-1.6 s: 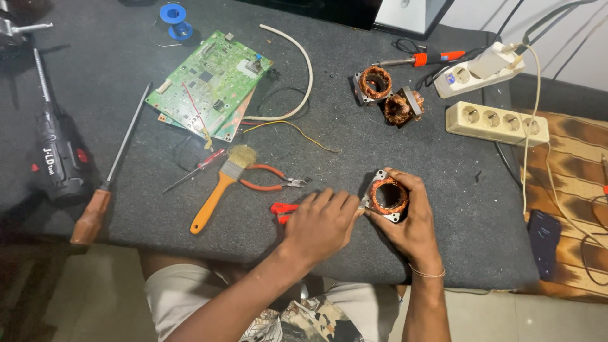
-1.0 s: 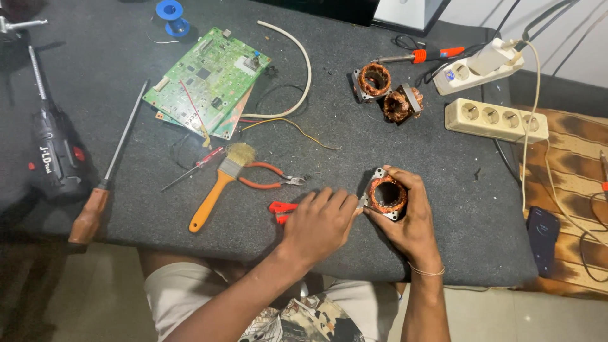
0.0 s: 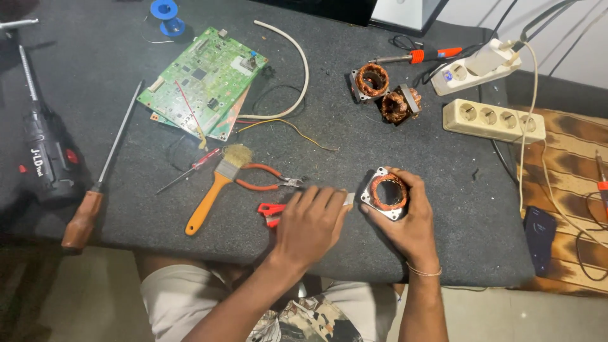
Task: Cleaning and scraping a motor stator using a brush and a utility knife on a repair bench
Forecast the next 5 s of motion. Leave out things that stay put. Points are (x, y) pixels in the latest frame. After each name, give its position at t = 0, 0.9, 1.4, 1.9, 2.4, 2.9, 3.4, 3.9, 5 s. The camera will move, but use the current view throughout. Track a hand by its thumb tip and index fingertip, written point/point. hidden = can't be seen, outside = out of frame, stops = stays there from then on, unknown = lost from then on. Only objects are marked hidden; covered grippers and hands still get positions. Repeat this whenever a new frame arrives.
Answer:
red utility knife: (305, 207) (289, 204) stops
orange-handled paintbrush: (219, 185) (219, 182) (344, 213) (356, 230) (347, 240) (337, 240) (337, 235) (338, 238) (344, 232)
left hand: (350, 204)/(344, 196) (219, 189)/(211, 185) (344, 219)/(343, 215) (360, 238)/(353, 235) (351, 248)/(349, 234) (336, 245)/(332, 239) (335, 240)/(330, 249) (335, 246)/(334, 240) (349, 237)/(348, 244)
right hand: (362, 209)/(395, 173) (366, 206)/(398, 172) (367, 207)/(398, 173) (370, 207)/(396, 175) (371, 215)/(386, 178) (371, 216)/(381, 182) (369, 218)/(384, 178) (367, 220)/(395, 166) (366, 205)/(394, 169)

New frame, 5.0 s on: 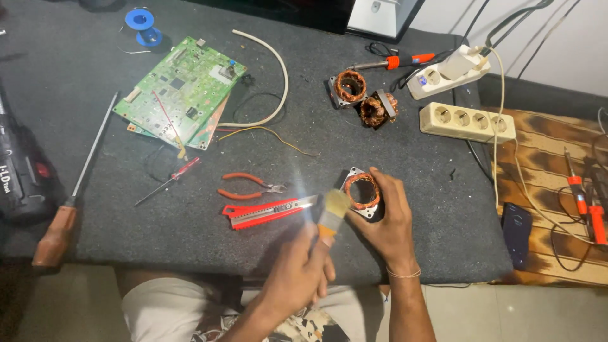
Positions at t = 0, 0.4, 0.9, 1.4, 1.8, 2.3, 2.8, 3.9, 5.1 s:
copper-wound motor stator: (361, 193) (360, 193) (361, 194) (361, 194) (364, 193) (369, 191) (364, 189) (361, 179) (361, 168)
orange-handled paintbrush: (325, 236) (354, 260) (356, 261) (336, 244) (333, 240) (216, 198) (282, 158) stops
left hand: (330, 241)/(330, 248) (358, 262)/(363, 272) (358, 264)/(367, 274) (338, 249)/(347, 256) (336, 242)/(346, 251) (222, 209)/(213, 211) (301, 167)/(294, 156) (335, 160)/(340, 162) (133, 158)/(215, 169)
right hand: (347, 208)/(371, 171) (348, 211)/(372, 170) (342, 209)/(375, 174) (354, 218)/(368, 174) (349, 210)/(376, 178) (339, 216)/(379, 173) (339, 213)/(372, 166) (342, 192)/(363, 156) (333, 187)/(363, 149)

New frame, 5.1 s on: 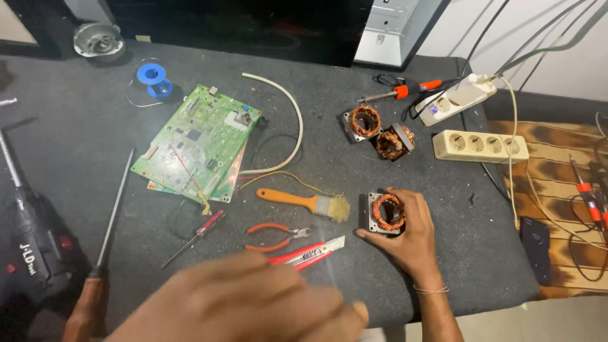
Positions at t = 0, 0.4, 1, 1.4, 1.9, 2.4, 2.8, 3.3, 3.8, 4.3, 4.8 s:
copper-wound motor stator: (387, 213) (384, 219) (398, 221) (393, 221) (391, 223) (381, 221) stops
red utility knife: (303, 256) (308, 258) (313, 260) (309, 254) (313, 253) (317, 254) (321, 256) (325, 255) (322, 259) (321, 258) (329, 264)
left hand: (198, 287)/(287, 296) (340, 274)/(335, 247) (319, 271)/(321, 246) (323, 255)/(330, 239) (336, 234)/(347, 228) (348, 237)/(352, 225) (350, 231)/(348, 224) (352, 232)/(351, 228) (351, 231)/(350, 229) (353, 231)/(350, 221) (358, 233)/(356, 224)
right hand: (359, 233)/(387, 194) (357, 241)/(383, 199) (368, 242)/(399, 200) (363, 241)/(394, 200) (369, 245)/(393, 197) (359, 235)/(390, 199) (359, 229)/(394, 201) (358, 229)/(394, 201) (356, 226)/(393, 201) (358, 227)/(394, 201) (364, 233)/(391, 192)

